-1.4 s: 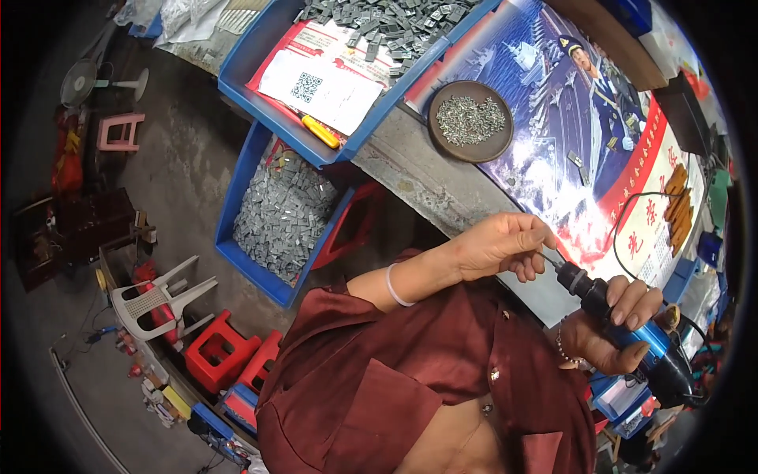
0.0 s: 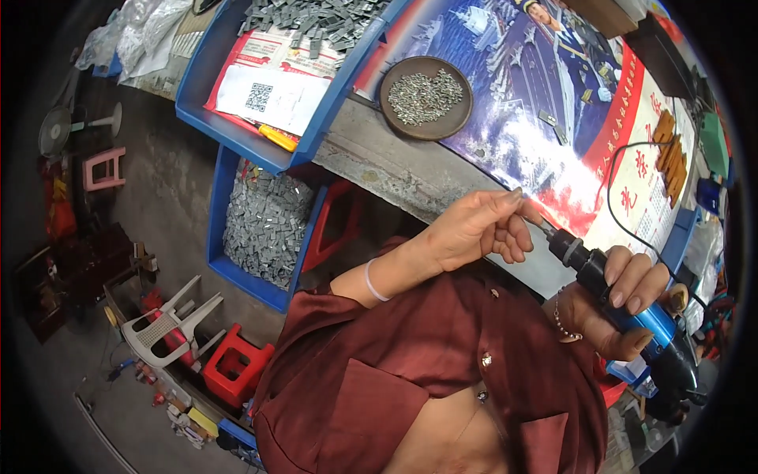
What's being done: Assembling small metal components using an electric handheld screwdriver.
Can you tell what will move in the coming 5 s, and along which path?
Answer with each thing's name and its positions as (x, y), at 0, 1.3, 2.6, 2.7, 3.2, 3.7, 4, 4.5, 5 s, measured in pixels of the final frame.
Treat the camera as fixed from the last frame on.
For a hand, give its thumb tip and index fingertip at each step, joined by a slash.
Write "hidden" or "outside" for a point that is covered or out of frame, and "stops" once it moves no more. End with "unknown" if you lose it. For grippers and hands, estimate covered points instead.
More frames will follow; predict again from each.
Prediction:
blue and black electric screwdriver: (635, 310) (641, 302) (646, 315) (645, 312) (652, 308) (647, 305) (638, 308) stops
left hand: (513, 194)/(534, 220) (500, 185)/(523, 207) (540, 200)/(553, 213) (540, 199)/(552, 212) (532, 188)/(550, 212) (533, 198)/(540, 212) (540, 208)/(545, 219) (532, 198)/(541, 212) (528, 195)/(538, 208)
right hand: (640, 356)/(681, 292) (647, 344)/(689, 294) (654, 354)/(695, 299) (653, 353)/(694, 299) (654, 348)/(694, 301) (651, 346)/(692, 298) (638, 351)/(684, 297) (634, 354)/(681, 306) (625, 356)/(678, 307)

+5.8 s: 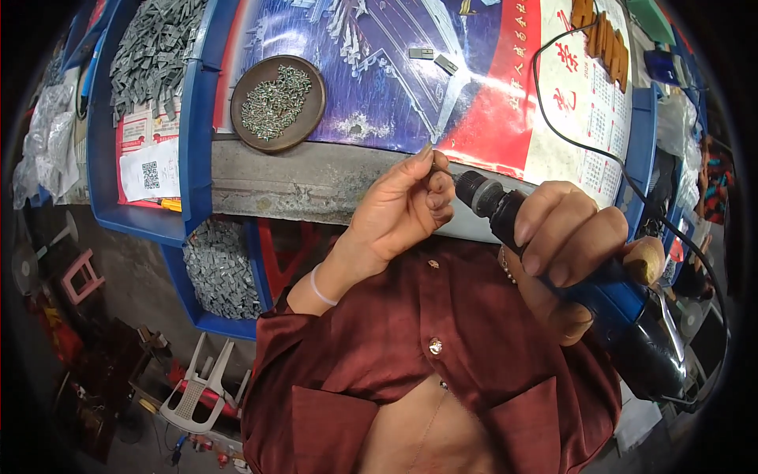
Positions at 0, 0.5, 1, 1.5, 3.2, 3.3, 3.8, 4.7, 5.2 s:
blue and black electric screwdriver: (586, 284) (576, 294) (579, 285) hidden (603, 244) (600, 239) (554, 196) (531, 180) (513, 156)
small flat gray metal piece: (420, 53) (420, 53) (420, 53) (420, 53) (431, 138) (440, 140) (439, 139) hidden hidden
tiny silver screw: (439, 169) (437, 166) (438, 161) (438, 164) (464, 140) (467, 137) (442, 116) hidden hidden
left hand: (419, 146)/(440, 164) (419, 146)/(439, 162) (416, 143)/(440, 158) (417, 147)/(442, 161) (421, 146)/(418, 133) (428, 149)/(428, 136) (428, 152)/(428, 137) (425, 150)/(440, 117) (429, 150)/(439, 110)
right hand: (558, 349)/(645, 271) (526, 354)/(625, 289) (534, 337)/(623, 268) unknown

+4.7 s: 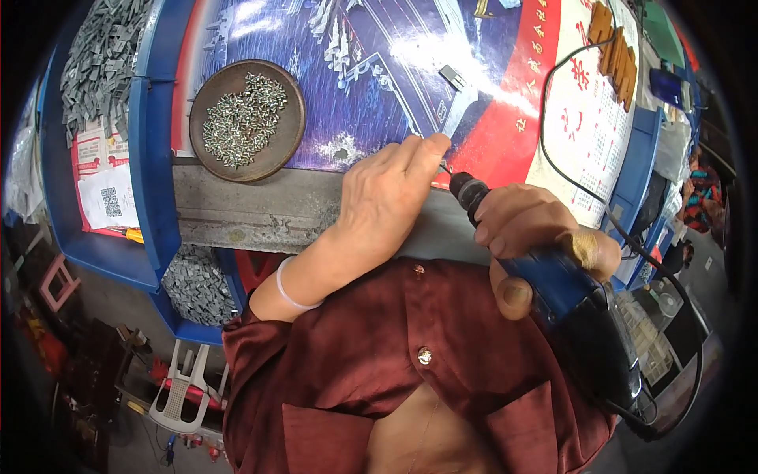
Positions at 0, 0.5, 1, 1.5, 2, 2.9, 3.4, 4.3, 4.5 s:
blue and black electric screwdriver: (552, 275) (544, 261) (576, 263) (590, 225) (528, 206) (516, 191) (515, 192) (503, 220) (516, 216)
small flat gray metal piece: hidden hidden hidden (449, 156) (441, 245) (436, 246) (437, 246) (363, 267) (225, 278)
left hand: (419, 174)/(441, 142) (424, 176)/(442, 134) (426, 167)/(440, 139) (429, 173)/(423, 162) (427, 247)/(419, 225) (427, 231)/(429, 188) (428, 243)/(426, 184) (372, 281)/(384, 241) (230, 278)/(229, 258)
right hand: (491, 294)/(550, 247) (490, 288)/(546, 235) (519, 278)/(588, 206) (551, 219)/(578, 157) (461, 235)/(477, 173) (460, 234)/(458, 177) (456, 239)/(454, 179) (444, 251)/(460, 178) (455, 245)/(471, 163)

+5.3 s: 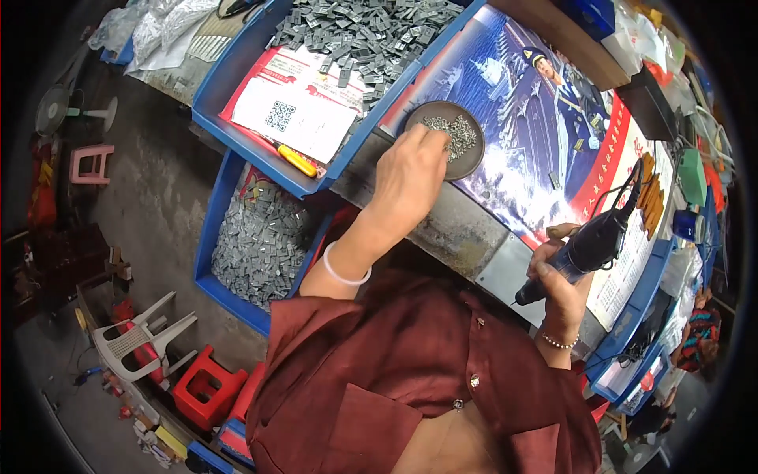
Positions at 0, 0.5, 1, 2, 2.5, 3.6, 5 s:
blue and black electric screwdriver: (578, 256) (578, 252) (572, 254) (593, 269) (601, 269) (600, 256) (627, 338)
tiny silver screw: hidden hidden hidden (507, 195) (530, 239) hidden (520, 253)
left hand: (442, 153)/(445, 141) (448, 134)/(448, 134) (453, 136)/(450, 133) (496, 198)/(498, 194) (519, 235)/(523, 239) (530, 252)/(522, 258) (517, 230)/(517, 254)
right hand: (541, 267)/(556, 230) (545, 262)/(561, 225) (536, 267)/(551, 231) (557, 276)/(573, 242) (572, 270)/(585, 236) (577, 253)/(596, 217) (610, 368)/(648, 334)

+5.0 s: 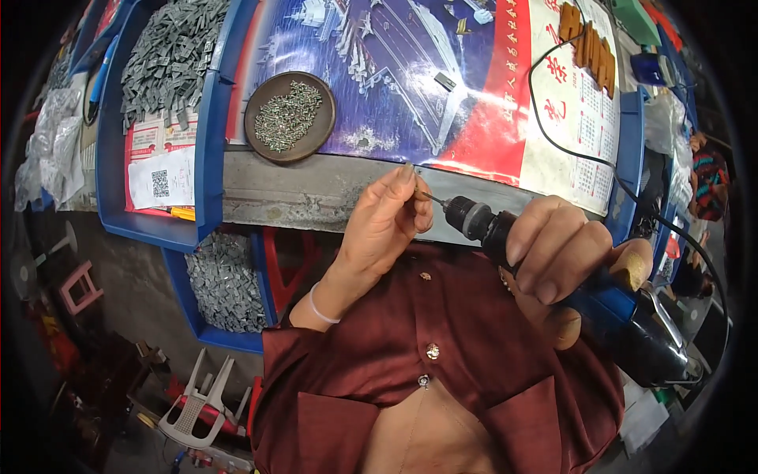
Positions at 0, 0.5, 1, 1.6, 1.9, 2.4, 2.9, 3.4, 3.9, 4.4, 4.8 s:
blue and black electric screwdriver: (586, 288) (573, 293) (560, 293) (595, 286) (609, 270) (610, 250) (599, 239) (555, 202) (535, 184) (524, 173) (513, 162)
small flat gray metal piece: (444, 82) (444, 82) (444, 82) (444, 82) (444, 82) (447, 87) (442, 117) (436, 149) stops
tiny silver screw: (422, 192) (423, 192) (431, 194) (435, 188) (461, 172) (473, 170) (458, 161) (439, 132) (430, 124) hidden hidden
left hand: (404, 169)/(420, 194) (408, 170)/(425, 191) (418, 174)/(434, 195) (409, 161)/(444, 189) (433, 136)/(435, 123) (438, 90)/(432, 81) (430, 157)/(422, 148) (430, 162)/(422, 151) (427, 163)/(421, 151) (428, 161)/(432, 141) (427, 156)/(429, 128)
right hand: (564, 343)/(627, 275) (536, 339)/(619, 277) (527, 341)/(599, 278) (573, 344)/(633, 276) (587, 326)/(648, 261) (620, 289)/(663, 234) (594, 278)/(654, 211) (512, 214)/(561, 167) (491, 202)/(544, 142) (479, 196)/(531, 137) (466, 181)/(507, 147)

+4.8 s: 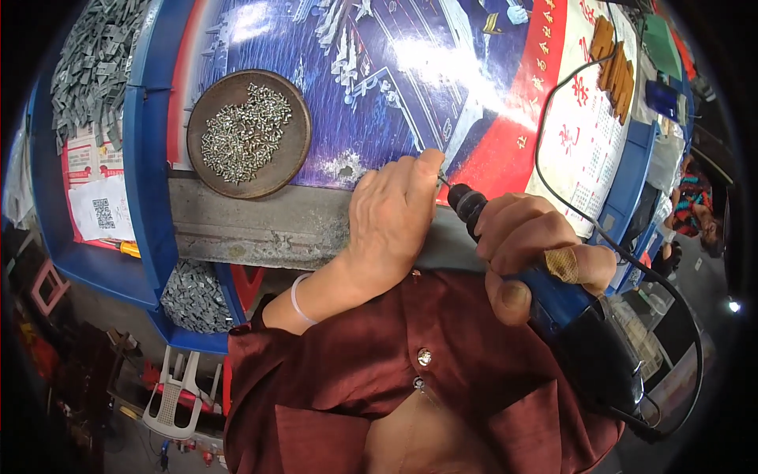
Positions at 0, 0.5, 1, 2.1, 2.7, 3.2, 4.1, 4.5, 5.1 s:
blue and black electric screwdriver: (554, 296) (558, 297) (612, 274) (539, 228) (534, 208) (536, 202) (538, 206) (537, 208) (531, 199)
small flat gray metal piece: (440, 181) (441, 183) hidden hidden hidden (455, 237) (464, 243) (461, 247) (453, 254)
left hand: (425, 187)/(436, 158) (426, 184)/(435, 152) (429, 183)/(433, 172) (462, 251)/(456, 222) (460, 234)/(462, 202) (453, 235)/(459, 198) (457, 243)/(460, 202) (458, 246)/(460, 204) (449, 244)/(449, 196)
right hand: (494, 300)/(552, 270) (488, 281)/(557, 257) (590, 274)/(636, 205) (470, 256)/(492, 193) (472, 241)/(484, 180) (473, 238)/(484, 173) (476, 245)/(485, 182) (478, 243)/(488, 184) (475, 239)/(476, 184)

